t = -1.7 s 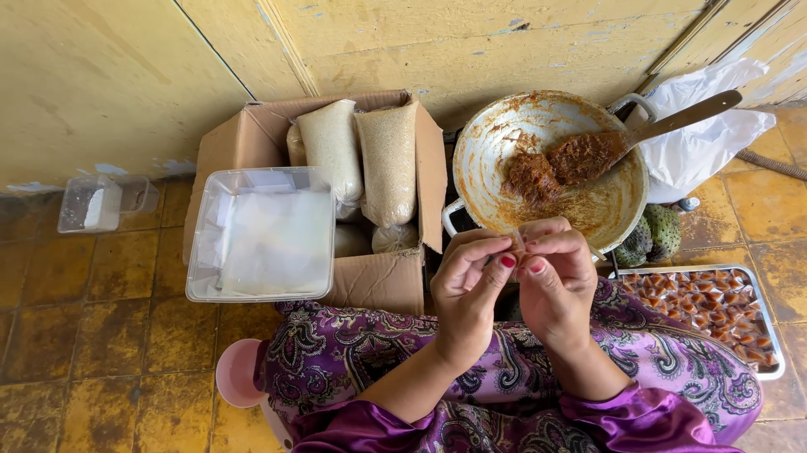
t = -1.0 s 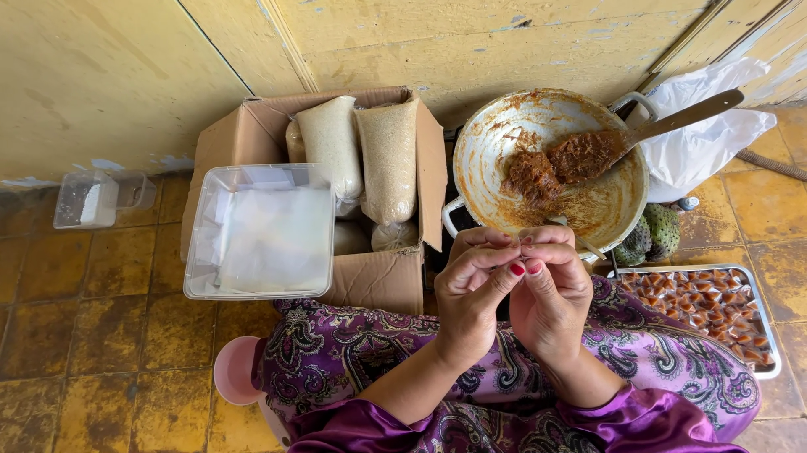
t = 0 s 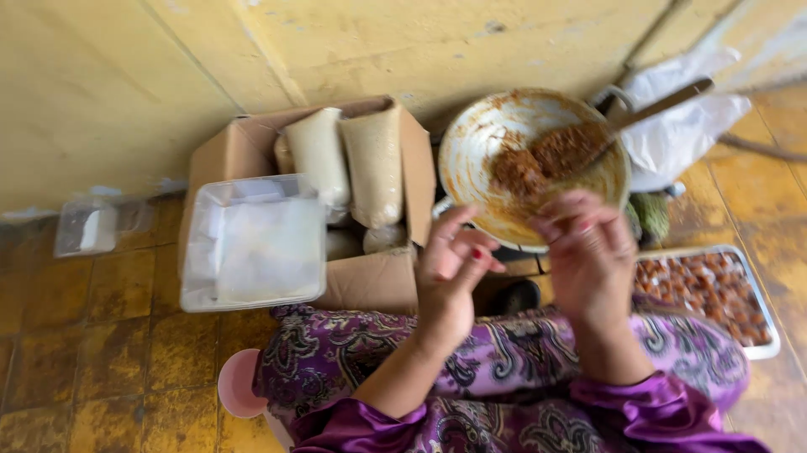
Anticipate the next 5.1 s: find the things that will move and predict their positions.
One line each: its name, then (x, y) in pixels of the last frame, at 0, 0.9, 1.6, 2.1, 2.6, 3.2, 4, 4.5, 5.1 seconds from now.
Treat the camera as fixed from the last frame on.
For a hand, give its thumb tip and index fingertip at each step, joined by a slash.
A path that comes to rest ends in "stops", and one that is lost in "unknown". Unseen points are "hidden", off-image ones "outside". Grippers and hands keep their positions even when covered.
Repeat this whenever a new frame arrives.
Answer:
small plastic-wrapped brown sweet: (545, 228) (752, 243) hidden hidden hidden hidden hidden hidden hidden
metal spoon: (574, 236) (574, 236) (551, 218) (550, 218) (538, 208) (535, 195) (535, 198) (537, 203) (538, 206)
clear plastic wrapper with brown sweet paste: hidden hidden hidden hidden (361, 229) (474, 269) (459, 257) stops
left hand: (481, 248)/(470, 208) (312, 258)/(300, 240) (239, 259)/(243, 253) (246, 253)/(246, 259) (357, 219)/(356, 215) (475, 260)/(477, 265) (454, 252)/(461, 254) stops
right hand: (590, 219)/(577, 220) (750, 250)/(747, 238) (565, 230)/(567, 224) (567, 226)/(577, 238) (558, 224)/(557, 215) (552, 215)/(542, 203) (553, 214)/(537, 202) (550, 219)/(539, 208) (549, 217)/(539, 210)

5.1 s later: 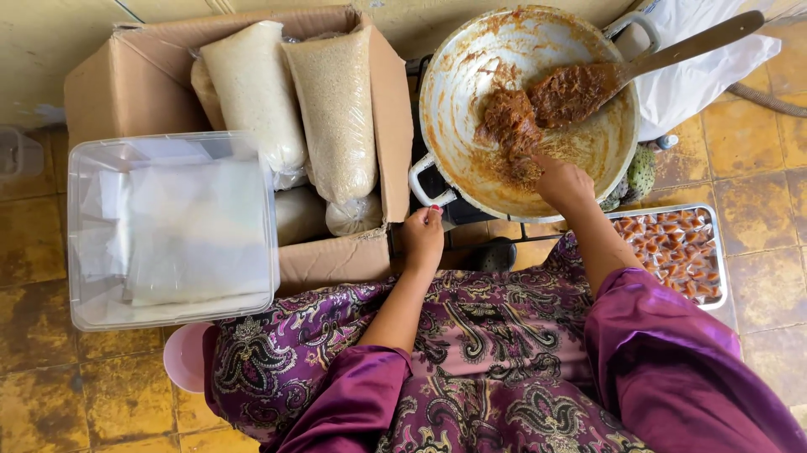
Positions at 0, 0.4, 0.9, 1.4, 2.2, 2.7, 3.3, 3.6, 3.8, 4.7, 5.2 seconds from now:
metal spoon: (536, 164) (532, 167) (528, 166) (533, 167) (524, 167) (541, 171) (524, 205) (519, 224) (521, 228) (566, 183) (543, 177)
clear plastic wrapper with brown sweet paste: (440, 218) (440, 219) (440, 217) (441, 219) (461, 248) (469, 221) (481, 209) (483, 218) (485, 225) (476, 208) (480, 203)
left hand: (436, 213)/(445, 213) (436, 214)/(444, 214) (435, 214)/(443, 215) (436, 214)/(444, 214) (453, 244)/(465, 234) (457, 220)/(477, 207) (473, 234)/(468, 185) (477, 239)/(467, 189) (478, 245)/(469, 192) (465, 225)/(451, 186) (460, 216)/(447, 180)
right hand: (545, 177)/(534, 165) (543, 174)/(535, 162) (547, 180)/(533, 168) (550, 186)/(534, 173) (537, 181)/(527, 173) (555, 186)/(539, 171) (540, 245)/(534, 210) (529, 248)/(527, 218) (534, 250)/(535, 223) (562, 219)/(566, 186) (543, 181)/(545, 177)

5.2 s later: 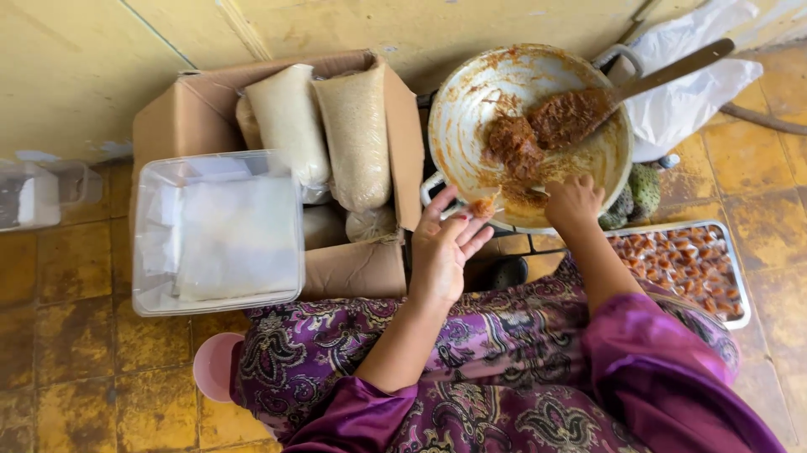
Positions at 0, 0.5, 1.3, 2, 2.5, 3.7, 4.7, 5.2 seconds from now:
metal spoon: (547, 193) (553, 205) (552, 189) (531, 202) (534, 206) (524, 219) (521, 211) (517, 223)
clear plastic wrapper with brown sweet paste: (484, 206) (487, 222) (499, 223) (495, 226) (494, 227) (484, 218) (479, 212) (475, 213)
left hand: (467, 218)/(454, 188) (468, 216)/(472, 206) (476, 216)/(484, 209) (473, 219)/(482, 213) (474, 219)/(481, 214) (466, 211)/(474, 210) (458, 207)/(467, 205) (456, 208)/(464, 204)
right hand: (547, 196)/(549, 193) (504, 225)/(499, 212) (563, 206)/(567, 205) (554, 220)/(547, 228) (555, 223)/(550, 234) (537, 237)/(530, 236) (535, 228)/(529, 224) (530, 240)/(526, 238)

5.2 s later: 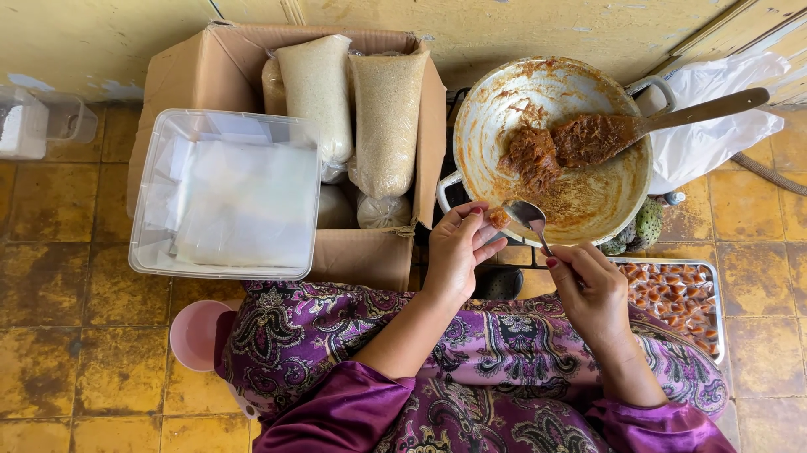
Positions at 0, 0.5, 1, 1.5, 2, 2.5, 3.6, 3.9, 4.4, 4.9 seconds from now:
metal spoon: (541, 235) (547, 225) (540, 231) (535, 229) (571, 181) hidden (581, 224) stops
clear plastic wrapper with brown sweet paste: (497, 218) (496, 216) (494, 215) (495, 216) (493, 213) (504, 218) (518, 241) (529, 239) (529, 243) (530, 249)
left hand: (478, 210)/(486, 207) (478, 209)/(485, 206) (477, 209)/(482, 206) (475, 209)/(481, 204) (471, 206)/(477, 202) (483, 212)/(488, 207) (502, 230)/(510, 226) (505, 237)/(518, 222) (535, 261)/(540, 229) (533, 267)/(540, 237)
right hand: (552, 254)/(547, 252) (555, 249)/(550, 245) (550, 254)/(546, 251) (544, 251)/(541, 248) (575, 214)/(575, 204) (546, 216)/(526, 214) (546, 244)/(527, 229) (555, 247)/(532, 225) (562, 270)/(569, 238) (563, 257)/(558, 261)

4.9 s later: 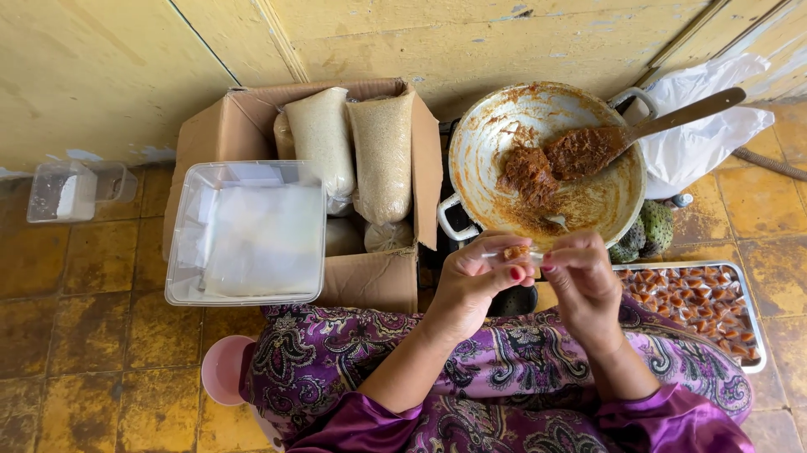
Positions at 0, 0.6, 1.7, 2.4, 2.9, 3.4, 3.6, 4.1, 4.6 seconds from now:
clear plastic wrapper with brown sweet paste: (517, 254) (549, 284) (537, 275) (526, 259) (532, 284) (522, 258) (521, 253) (523, 253) (528, 262)
left hand: (519, 269)/(525, 243) (538, 289)/(544, 253) (537, 280)/(541, 258) (517, 258)/(524, 237) (525, 266)/(530, 264) (511, 243)/(516, 241) (506, 244)/(511, 234) (511, 253)/(515, 240) (518, 269)/(520, 254)
right hand: (550, 260)/(546, 264) (551, 245)/(545, 236) (558, 270)/(514, 242) (532, 263)/(538, 254) (548, 265)/(544, 269) (541, 260)/(536, 243) (527, 263)/(527, 238) (533, 261)/(533, 242) (535, 270)/(535, 263)

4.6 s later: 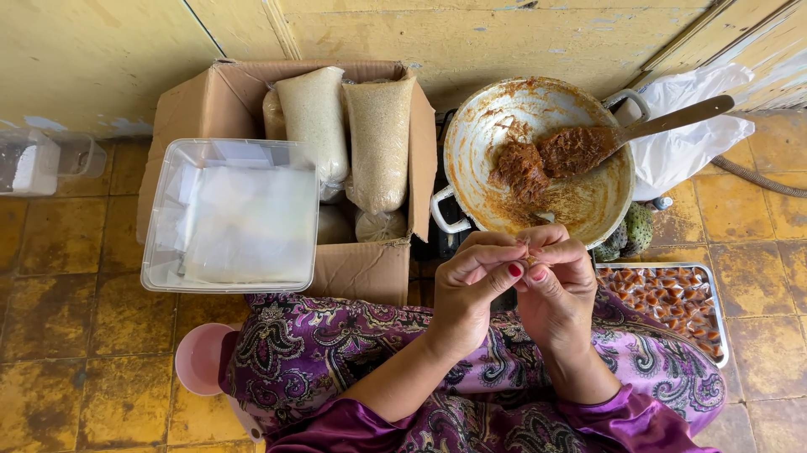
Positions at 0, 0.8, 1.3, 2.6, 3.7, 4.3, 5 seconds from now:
clear plastic wrapper with brown sweet paste: (528, 258) (525, 263) (523, 261) (504, 239) (508, 238) (544, 274) outside
left hand: (519, 265)/(521, 249) (521, 273)/(521, 257) (511, 257)/(518, 241) (492, 236)/(499, 226) (505, 244)/(505, 226) (537, 289)/(537, 280) (524, 265)/(531, 247)
right hand: (535, 267)/(535, 259) (534, 270)/(534, 265) (555, 265)/(538, 239) (526, 241)/(505, 229) (522, 240)/(516, 234) (551, 287)/(546, 279) outside

